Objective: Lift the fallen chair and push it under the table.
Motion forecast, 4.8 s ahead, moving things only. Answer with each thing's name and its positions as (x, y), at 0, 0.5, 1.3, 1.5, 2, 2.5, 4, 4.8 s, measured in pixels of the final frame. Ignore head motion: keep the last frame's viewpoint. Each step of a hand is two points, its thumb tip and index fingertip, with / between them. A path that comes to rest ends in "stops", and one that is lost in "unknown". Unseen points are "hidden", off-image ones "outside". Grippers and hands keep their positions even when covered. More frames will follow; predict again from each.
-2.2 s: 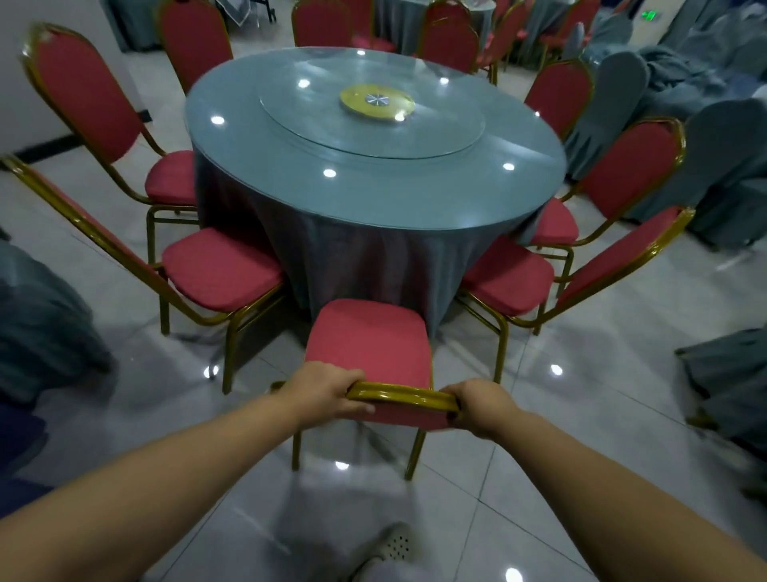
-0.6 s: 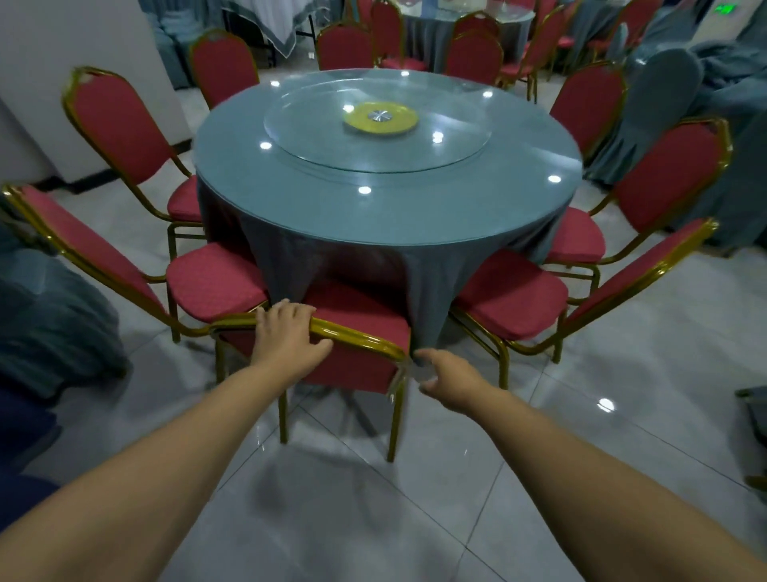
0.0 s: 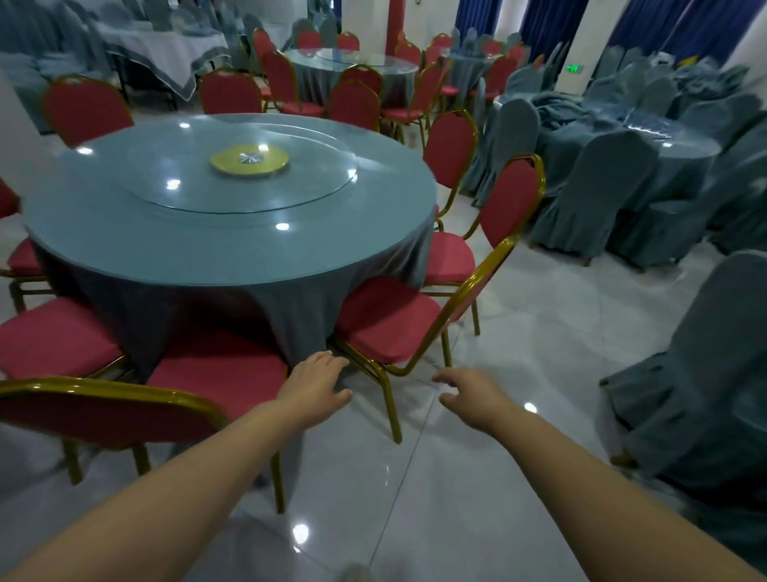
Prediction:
red chair with gold frame: (413, 314) (413, 314) (416, 306) (420, 308) (423, 311) (439, 280) stops
left hand: (353, 385)/(348, 352) (445, 313)/(440, 294) (473, 288)/(465, 286) (477, 293)/(468, 292) (486, 302)/(478, 300) (400, 331)/(392, 326) (205, 409)/(189, 396) (542, 272)/(538, 257)
right hand: (442, 395)/(431, 376) (501, 303)/(493, 295) (493, 262)/(485, 256) (500, 268)/(489, 260) (506, 273)/(497, 266) (463, 294)/(447, 285) (336, 362)/(332, 360) (578, 279)/(568, 273)

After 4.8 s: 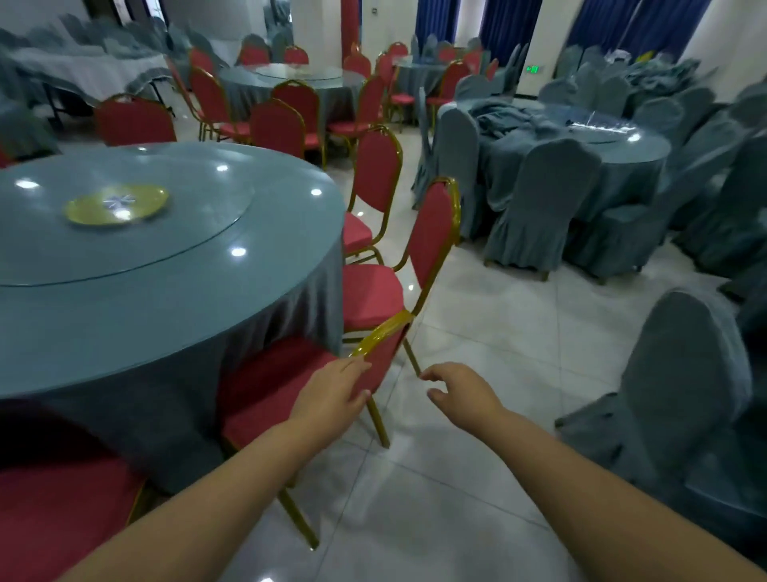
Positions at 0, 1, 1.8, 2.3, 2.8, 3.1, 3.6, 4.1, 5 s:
red chair with gold frame: (417, 254) (417, 254) (406, 238) (400, 241) (389, 249) (388, 254) (378, 250) (378, 250) hidden
left hand: (369, 387)/(371, 358) (449, 238)/(447, 230) (465, 206)/(451, 196) (458, 205)/(444, 186) (449, 213)/(436, 204) (450, 216)/(437, 208) (463, 169)/(450, 159) (492, 148)/(488, 142) (452, 125)/(447, 127)
right hand: (428, 388)/(420, 374) (496, 241)/(490, 241) (476, 195)/(469, 198) (445, 186)/(433, 180) (440, 185)/(436, 185) (442, 188)/(436, 187) (456, 178)/(443, 168) (503, 153)/(497, 143) (463, 126)/(455, 119)

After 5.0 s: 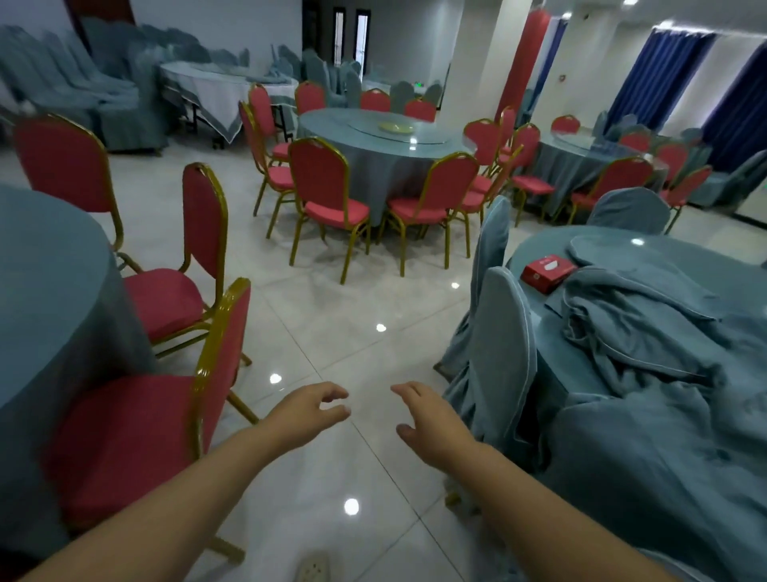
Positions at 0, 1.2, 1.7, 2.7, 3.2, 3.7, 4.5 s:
red chair with gold frame: (326, 186) (326, 186) (326, 186) (320, 173) (320, 173) (325, 165) (339, 154)
left hand: (349, 408)/(349, 393) (346, 190)/(346, 186) (303, 159)/(304, 157) (296, 128)/(295, 122) (296, 139)/(296, 141) (305, 138)/(304, 140) (322, 135)/(321, 135)
right hand: (395, 421)/(391, 378) (380, 192)/(377, 185) (336, 162)/(335, 159) (317, 128)/(320, 127) (310, 129)/(316, 141) (321, 124)/(327, 137) (337, 122)/(341, 135)

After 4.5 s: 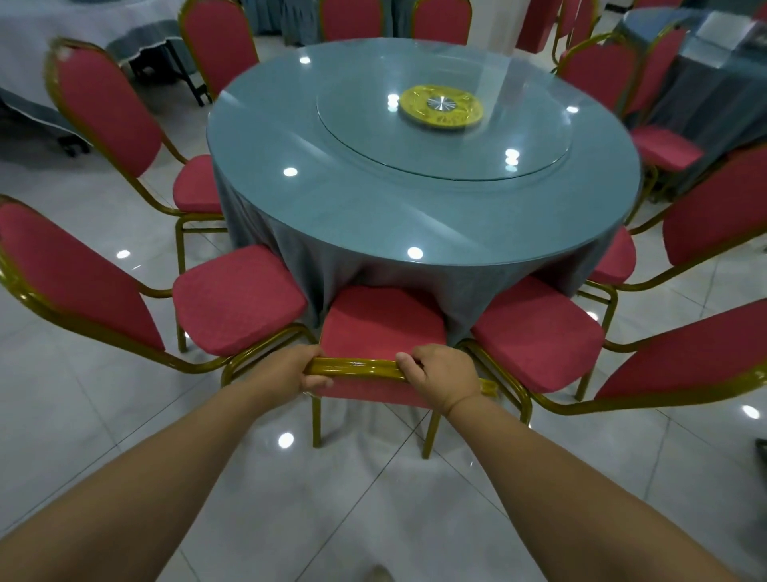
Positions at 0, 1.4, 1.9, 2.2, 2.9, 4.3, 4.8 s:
red chair with gold frame: (383, 348) (381, 351) (388, 356) (381, 366) (505, 418) stops
left hand: (334, 381)/(330, 374) (354, 388)/(331, 373) (403, 394)/(382, 383) (535, 400)/(515, 394) (427, 428)/(420, 419) outside outside
right hand: (401, 354)/(415, 370) (410, 393)/(435, 383) (451, 419)/(457, 376) (600, 456)/(593, 415) (498, 442)/(488, 401) (41, 242)/(45, 227) (41, 219)/(62, 209)

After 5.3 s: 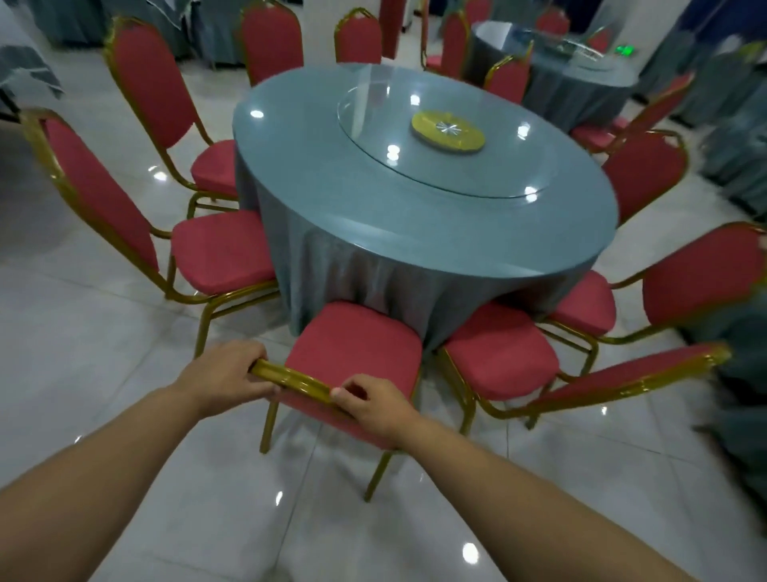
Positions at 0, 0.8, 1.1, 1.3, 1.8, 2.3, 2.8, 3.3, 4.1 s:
red chair with gold frame: (348, 366) (343, 358) (347, 354) (349, 352) (347, 350) (341, 353) (358, 311) stops
left hand: (283, 385)/(265, 373) (293, 379)/(276, 352) (286, 362)/(278, 343) (282, 362)/(279, 343) (283, 362)/(281, 338) (206, 317)/(208, 298) outside outside (11, 99)/(37, 92)
right hand: (328, 391)/(335, 398) (355, 405)/(370, 396) (357, 387)/(374, 376) (353, 388)/(371, 378) (334, 376)/(361, 376) (267, 319)/(281, 324) (37, 255)/(57, 253) outside (24, 88)/(43, 93)

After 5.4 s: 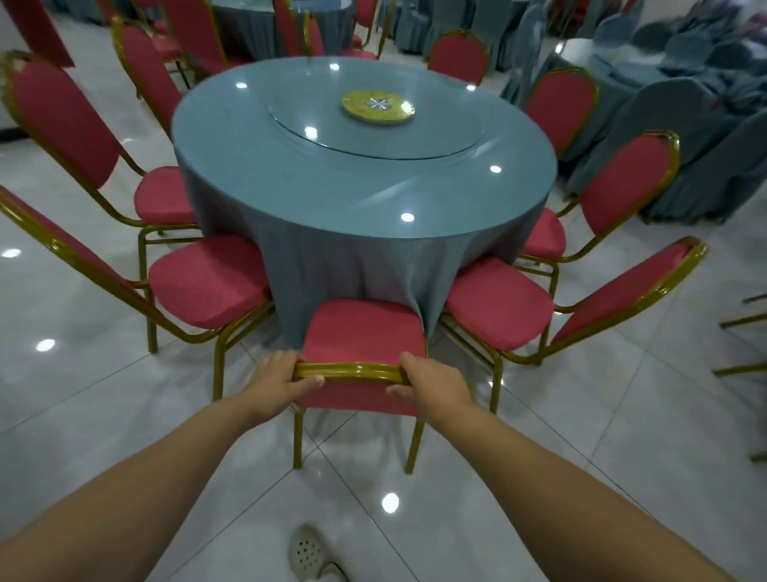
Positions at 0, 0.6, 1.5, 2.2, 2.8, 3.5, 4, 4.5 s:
red chair with gold frame: (360, 360) (359, 336) (45, 190) stops
red chair with gold frame: (174, 278) (174, 278) (174, 278) (174, 278) (152, 250) (158, 263) (142, 262) (164, 253)
left hand: (322, 377)/(309, 372) (325, 337)/(308, 337) (167, 288)/(185, 291) outside outside outside outside outside
right hand: (383, 383)/(405, 373) (382, 339)/(389, 320) (208, 291)/(236, 268) outside/(0, 204) outside outside outside outside

